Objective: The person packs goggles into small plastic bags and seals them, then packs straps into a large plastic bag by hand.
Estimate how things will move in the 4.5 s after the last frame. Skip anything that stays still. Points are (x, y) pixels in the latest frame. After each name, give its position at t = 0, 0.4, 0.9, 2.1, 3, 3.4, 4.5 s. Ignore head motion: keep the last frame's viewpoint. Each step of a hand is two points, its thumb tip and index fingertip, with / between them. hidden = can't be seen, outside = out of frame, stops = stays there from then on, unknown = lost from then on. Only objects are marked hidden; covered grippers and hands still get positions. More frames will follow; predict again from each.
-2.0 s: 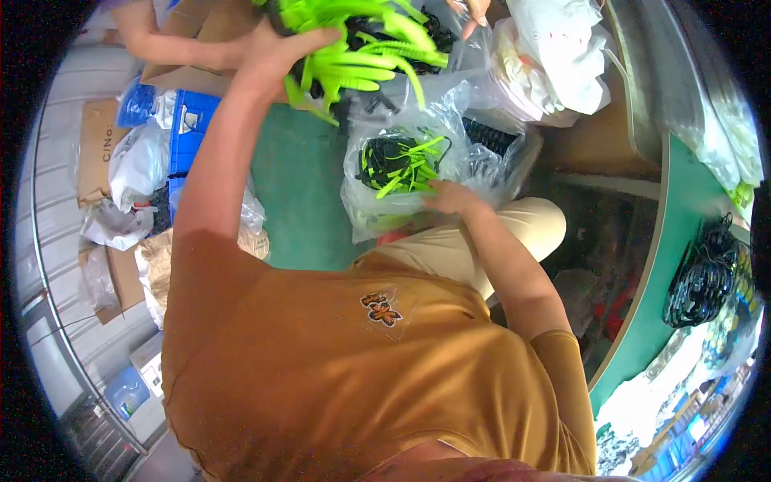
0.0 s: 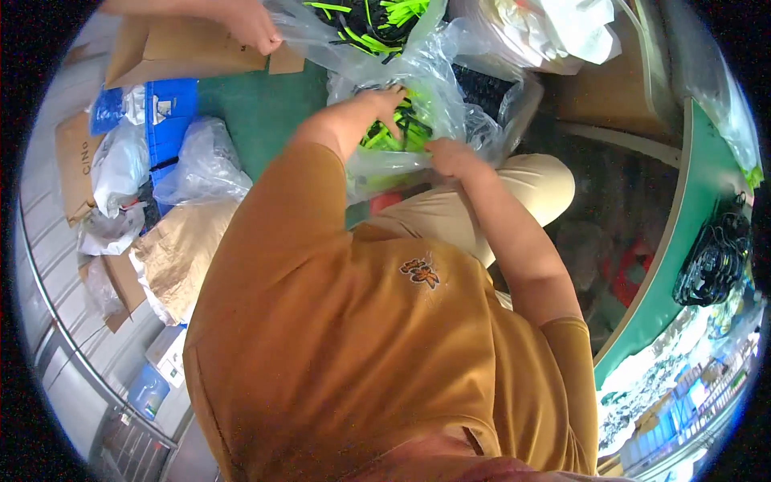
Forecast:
large clear plastic bag of straps: (398, 130) (413, 124) (402, 122) (396, 127) (401, 120) stops
bunch of green and black straps: (398, 123) (412, 125) (404, 120) (330, 12) hidden hidden hidden
single green and black strap: hidden hidden hidden (316, 172) (339, 151) (339, 99) hidden
left hand: (404, 142)/(416, 96) (394, 135)/(410, 112) (394, 134)/(401, 107) outside (342, 143)/(344, 147) (342, 130)/(341, 128) (373, 151)/(377, 143)

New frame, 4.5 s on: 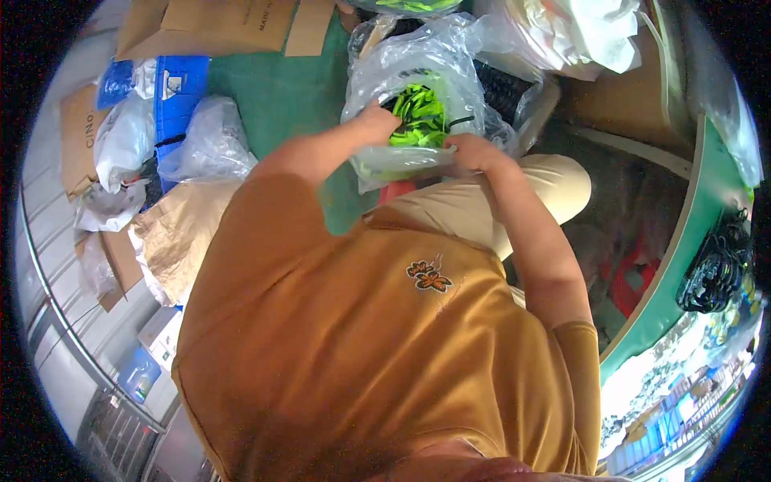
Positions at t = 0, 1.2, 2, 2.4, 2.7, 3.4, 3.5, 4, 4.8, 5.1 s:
large clear plastic bag of straps: (417, 108) (416, 105) (417, 107) (420, 104) (434, 97) (425, 98) (418, 102) (409, 112) (406, 9) (458, 38)
bunch of green and black straps: (414, 114) (395, 110) outside hidden hidden hidden hidden hidden hidden hidden
left hand: (383, 138)/(387, 130) (366, 108)/(373, 88) unknown
right hand: (452, 159)/(446, 147) (454, 156)/(438, 144) (451, 156)/(440, 145) (451, 156)/(437, 148) (440, 153)/(431, 153) (440, 153)/(434, 148) (446, 138)/(441, 134) (474, 138)/(474, 134) outside (667, 52)/(641, 27)

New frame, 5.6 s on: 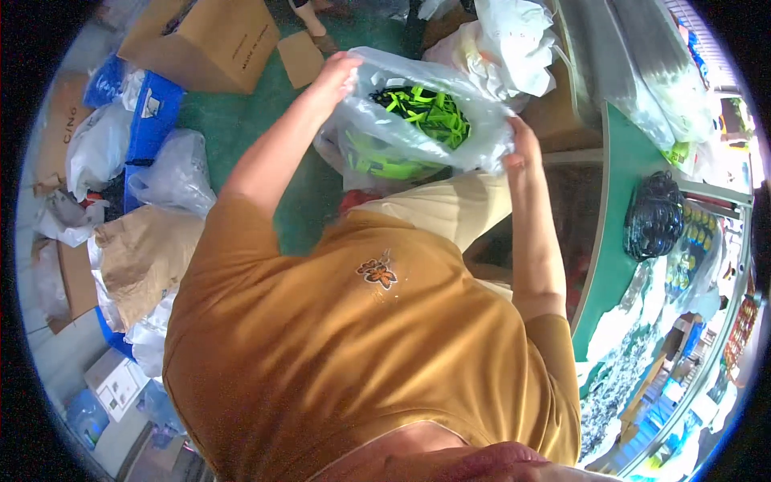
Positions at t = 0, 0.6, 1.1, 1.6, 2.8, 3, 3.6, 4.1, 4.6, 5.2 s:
large clear plastic bag of straps: (419, 118) (398, 128) (402, 125) (404, 128) (402, 119) (409, 124) (418, 116) (410, 119) (404, 123) (399, 127)
bunch of green and black straps: hidden hidden (409, 142) (404, 146) (375, 125) (395, 128) (395, 127) (393, 127) (392, 116) (392, 92)
left hand: (357, 61)/(355, 60) (387, 159)/(385, 156) (387, 165)/(407, 141) (379, 172)/(386, 165) (365, 114)/(358, 111) (400, 116)/(396, 109) (416, 132)/(405, 112) (388, 126)/(382, 116) (386, 104)/(380, 94) (395, 81)/(389, 70)
right hand: (504, 114)/(492, 108) (449, 139)/(440, 134) (447, 145)/(440, 137) (451, 144)/(444, 135) (442, 141)/(438, 132) (448, 148)/(446, 139) (449, 146)/(446, 138) (444, 141)/(441, 132) stops

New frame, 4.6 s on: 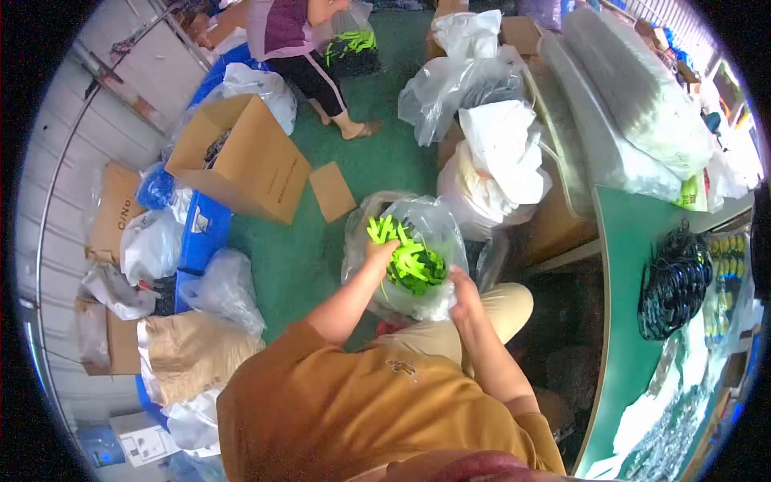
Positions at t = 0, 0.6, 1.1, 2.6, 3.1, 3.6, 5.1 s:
bunch of green and black straps: (402, 251) (394, 233) (391, 233) (359, 192) (330, 91) (316, 125) hidden
left hand: (395, 241)/(389, 231) (394, 222)/(389, 212) (389, 217)/(391, 217) (350, 170)/(360, 167) (291, 65)/(298, 62) (333, 132)/(338, 131) (363, 193)/(341, 184)

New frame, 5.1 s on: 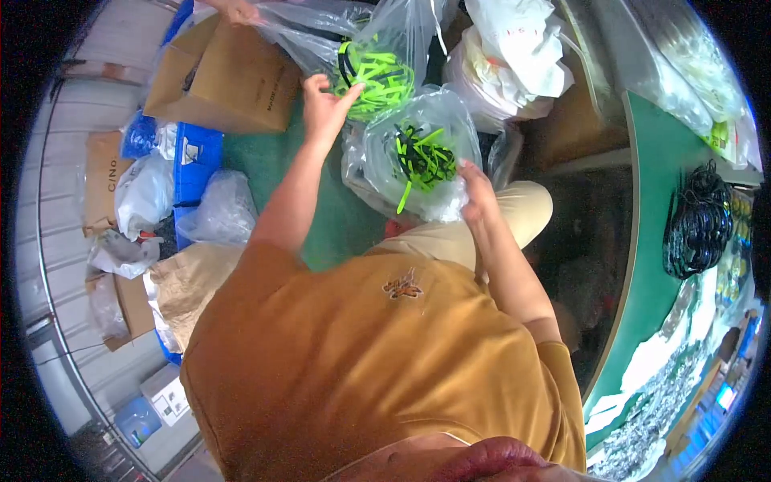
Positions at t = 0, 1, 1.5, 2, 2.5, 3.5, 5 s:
large clear plastic bag of straps: (422, 157) (416, 157) (424, 154) (426, 161) (421, 146) (520, 399) (554, 364)
left hand: (358, 83)/(333, 78) (403, 197)/(397, 194) (428, 163)/(407, 166) (384, 164)/(384, 162) (348, 122)/(351, 119) (491, 271)/(495, 272) (479, 357)/(527, 339)
right hand: (459, 167)/(457, 159) (461, 167)/(459, 159) (461, 169)/(460, 160) (464, 171)/(463, 163) (531, 128)/(519, 118) outside/(538, 467) (649, 337)/(652, 327)

